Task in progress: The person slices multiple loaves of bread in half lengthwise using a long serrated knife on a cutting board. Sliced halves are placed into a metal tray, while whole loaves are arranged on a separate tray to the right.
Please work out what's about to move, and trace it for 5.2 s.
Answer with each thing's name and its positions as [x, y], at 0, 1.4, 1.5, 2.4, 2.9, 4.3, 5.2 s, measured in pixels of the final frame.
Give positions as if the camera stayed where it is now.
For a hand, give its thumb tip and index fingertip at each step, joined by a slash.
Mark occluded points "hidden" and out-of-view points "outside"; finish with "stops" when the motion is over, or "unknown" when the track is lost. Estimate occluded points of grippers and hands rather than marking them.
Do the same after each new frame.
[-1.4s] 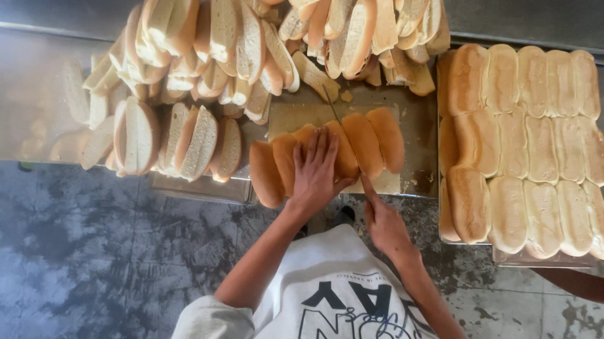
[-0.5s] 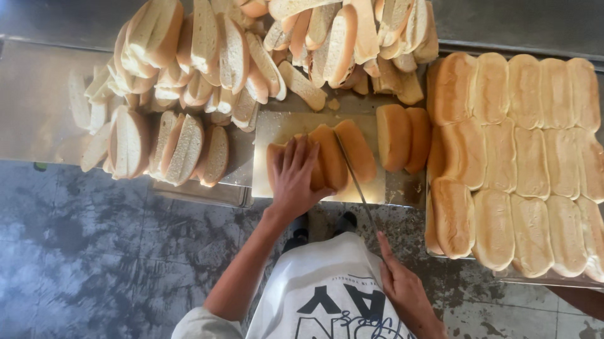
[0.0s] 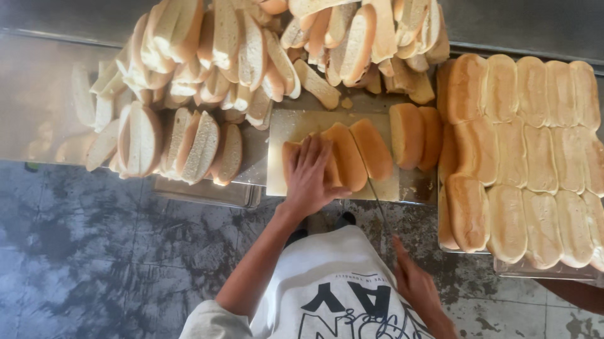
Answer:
long serrated knife: [376, 196] [334, 195] [333, 190] [338, 154] [326, 155] [318, 184] [319, 188]
golden bread roll: [292, 163] [310, 175] [310, 175] [310, 165] [315, 157] [301, 170] [306, 172]
golden bread roll: [323, 160] [332, 162] [332, 162] [338, 132] [330, 133] stops
golden bread roll: [346, 156] [355, 154] [355, 154] [365, 127] [358, 125] stops
left hand: [348, 191]/[326, 139] [322, 189]/[296, 146] [321, 188]/[294, 145] [308, 176]/[322, 160] [329, 185]/[299, 132] [316, 200]/[274, 152] [315, 201]/[294, 150]
right hand: [393, 265]/[397, 234] [360, 273]/[361, 240] [353, 262]/[357, 233] [368, 220]/[366, 189] [360, 226]/[357, 195] [361, 256]/[357, 224] [358, 248]/[347, 217]

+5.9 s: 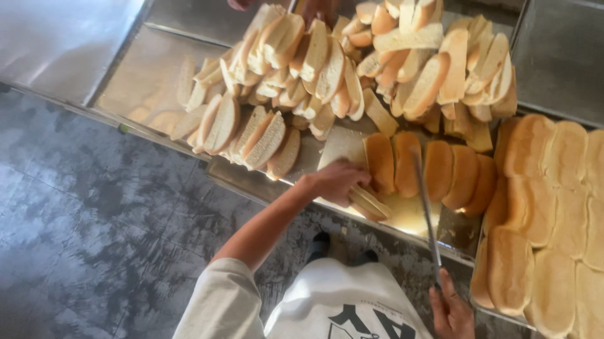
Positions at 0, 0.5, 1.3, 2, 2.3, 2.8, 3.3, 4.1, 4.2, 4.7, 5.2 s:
long serrated knife: [427, 209] [475, 195] [391, 201] [392, 214] [384, 193] [372, 197] [376, 204] [492, 206] [492, 205] [482, 207] [416, 201]
golden bread roll: [366, 201] [325, 26] hidden hidden hidden hidden hidden hidden hidden hidden hidden
golden bread roll: [379, 163] [379, 163] [378, 188] [383, 185] [384, 185] [373, 185] [379, 190] [388, 80] [350, 27] [344, 35] [344, 35]
golden bread roll: [407, 163] [407, 163] [407, 163] [407, 163] [407, 163] [407, 163] [407, 163] [407, 163] [407, 163] [411, 165] [396, 181]
left hand: [349, 201]/[367, 188] [340, 48]/[331, 9] [381, 195]/[361, 156] [387, 216]/[370, 163] [385, 218]/[374, 160] [373, 221]/[351, 167] [373, 227]/[385, 179] [376, 108]/[370, 67] [352, 68]/[336, 32] [423, 159]/[395, 133] [391, 184]/[379, 154]
right hand: [438, 296]/[445, 273] [439, 285]/[465, 263] [407, 289]/[415, 258] [402, 283]/[406, 249] [393, 260]/[399, 232] [389, 279]/[393, 246] [389, 273]/[392, 242] [450, 291]/[476, 272] [452, 293]/[478, 273] [441, 291]/[468, 271] [419, 280]/[432, 251]

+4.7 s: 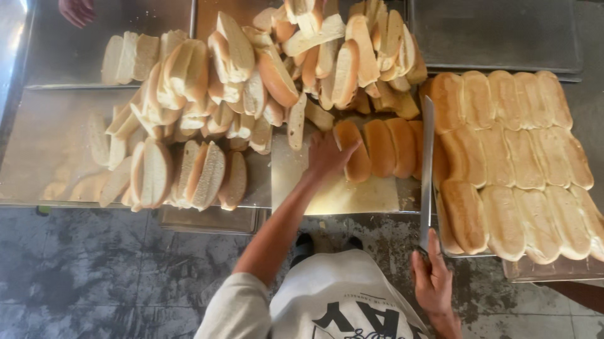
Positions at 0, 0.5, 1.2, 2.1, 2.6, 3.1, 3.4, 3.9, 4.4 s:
long serrated knife: [427, 168] [368, 183] [344, 163] [346, 202] [354, 208] [361, 218] [399, 189] [441, 177] [428, 169]
golden bread roll: [352, 151] [345, 170] [345, 171] [333, 177] [339, 180] [338, 176] [356, 183] [286, 24] [281, 47]
golden bread roll: [379, 147] [379, 147] [379, 147] [379, 147] [379, 147] [379, 147] [379, 147] [379, 147] [392, 152]
left hand: [361, 141]/[330, 124] [342, 174]/[321, 149] [357, 201]/[328, 150] [342, 213]/[307, 164] [350, 216]/[340, 166] [338, 204]/[344, 162] [336, 191]/[356, 169] [316, 67]/[296, 29] [394, 158]/[370, 133]
right hand: [416, 257]/[433, 231] [394, 255]/[397, 225] [374, 236]/[372, 207] [383, 274]/[380, 241] [385, 273]/[379, 239] [411, 297]/[405, 267] [422, 275]/[427, 252] [427, 264]/[445, 240] [420, 259]/[437, 232]

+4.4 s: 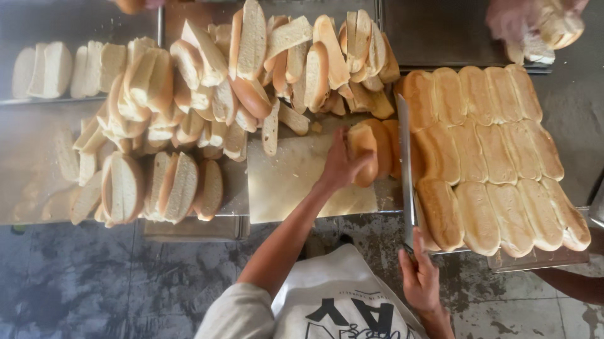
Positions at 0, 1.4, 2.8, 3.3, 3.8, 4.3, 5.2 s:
long serrated knife: [407, 165] [332, 178] [359, 230] [438, 167] [409, 160] [418, 157] [329, 151]
golden bread roll: [362, 153] [329, 182] [334, 183] [302, 109] [239, 28] [240, 37] [240, 37]
golden bread roll: [381, 149] [381, 149] [381, 149] [381, 149] [381, 149] [378, 141] [332, 170]
left hand: [372, 156]/[348, 131] [344, 208]/[318, 159] [316, 201]/[336, 175] [310, 131]/[304, 100] [274, 58]/[251, 30] [385, 147]/[359, 122] [345, 197]/[319, 147]
right hand: [403, 255]/[418, 228] [363, 244]/[360, 214] [401, 303]/[397, 276] [421, 256]/[437, 232] [404, 250]/[421, 223] [413, 244]/[427, 218] [357, 217]/[355, 187]

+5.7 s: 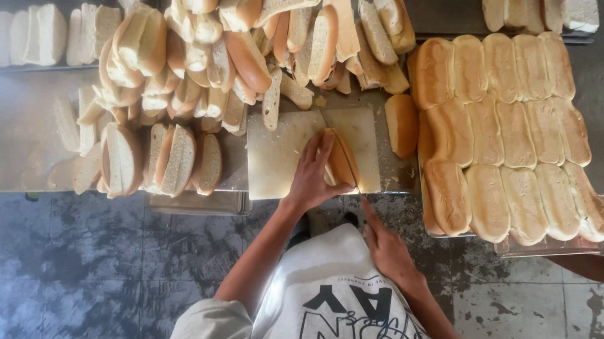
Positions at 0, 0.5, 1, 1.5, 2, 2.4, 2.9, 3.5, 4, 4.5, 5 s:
long serrated knife: [342, 153] [333, 177] [335, 189] [389, 256] [476, 175] [505, 160] [446, 136] [353, 164] [318, 127] [328, 154] [331, 183]
golden bread roll: [340, 160] [323, 166] [325, 173] [349, 169] [397, 21] stops
golden bread roll: [402, 125] [402, 125] [402, 125] [402, 125] [402, 125] [401, 126] [406, 130] [324, 157] [324, 159] [323, 161] [311, 167]
left hand: [350, 190]/[330, 133] [335, 201]/[297, 147] [334, 202]/[326, 154] [315, 176]/[340, 162] [406, 56]/[388, 6] [400, 118]/[376, 101] [416, 119]/[388, 100] [330, 160]/[302, 124] [337, 183]/[312, 133] [338, 188]/[311, 131] [326, 198]/[292, 145]
right hand: [366, 226]/[366, 197] [366, 255]/[365, 223] [361, 252]/[356, 221] [409, 303]/[407, 278] [452, 267]/[475, 244] [468, 255]/[495, 230] [433, 239]/[450, 210] [380, 248]/[382, 217] [347, 203]/[347, 173] [353, 223]/[352, 195] [365, 261]/[364, 227]

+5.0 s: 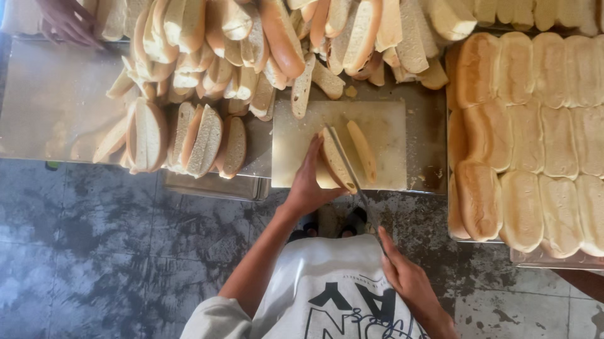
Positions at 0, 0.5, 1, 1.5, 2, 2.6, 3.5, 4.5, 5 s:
long serrated knife: [353, 179] [349, 184] [364, 198] [475, 168] [458, 163] [500, 187] [522, 175] outside [389, 159]
golden bread roll: [339, 161] [338, 163] [347, 157] [402, 125] [406, 127] [421, 13] hidden hidden hidden
row of joined bread rolls: [538, 212] [538, 212] [538, 212] [538, 212] [538, 212] [538, 212] [526, 215] [457, 172] [336, 148]
left hand: [349, 193]/[317, 136] [349, 194]/[332, 138] [346, 187]/[348, 137] [390, 113]/[380, 104] [395, 152]/[403, 105] [434, 50]/outside [461, 228]/[493, 180] [361, 196]/[353, 164] [309, 172]/[276, 140]
right hand: [383, 260]/[384, 225] [378, 256]/[377, 223] [399, 269]/[397, 239] [453, 252]/[474, 228] [434, 250]/[458, 228] [450, 271]/[482, 253] [587, 242]/[582, 189] [531, 196]/[541, 187] [399, 244]/[408, 214]

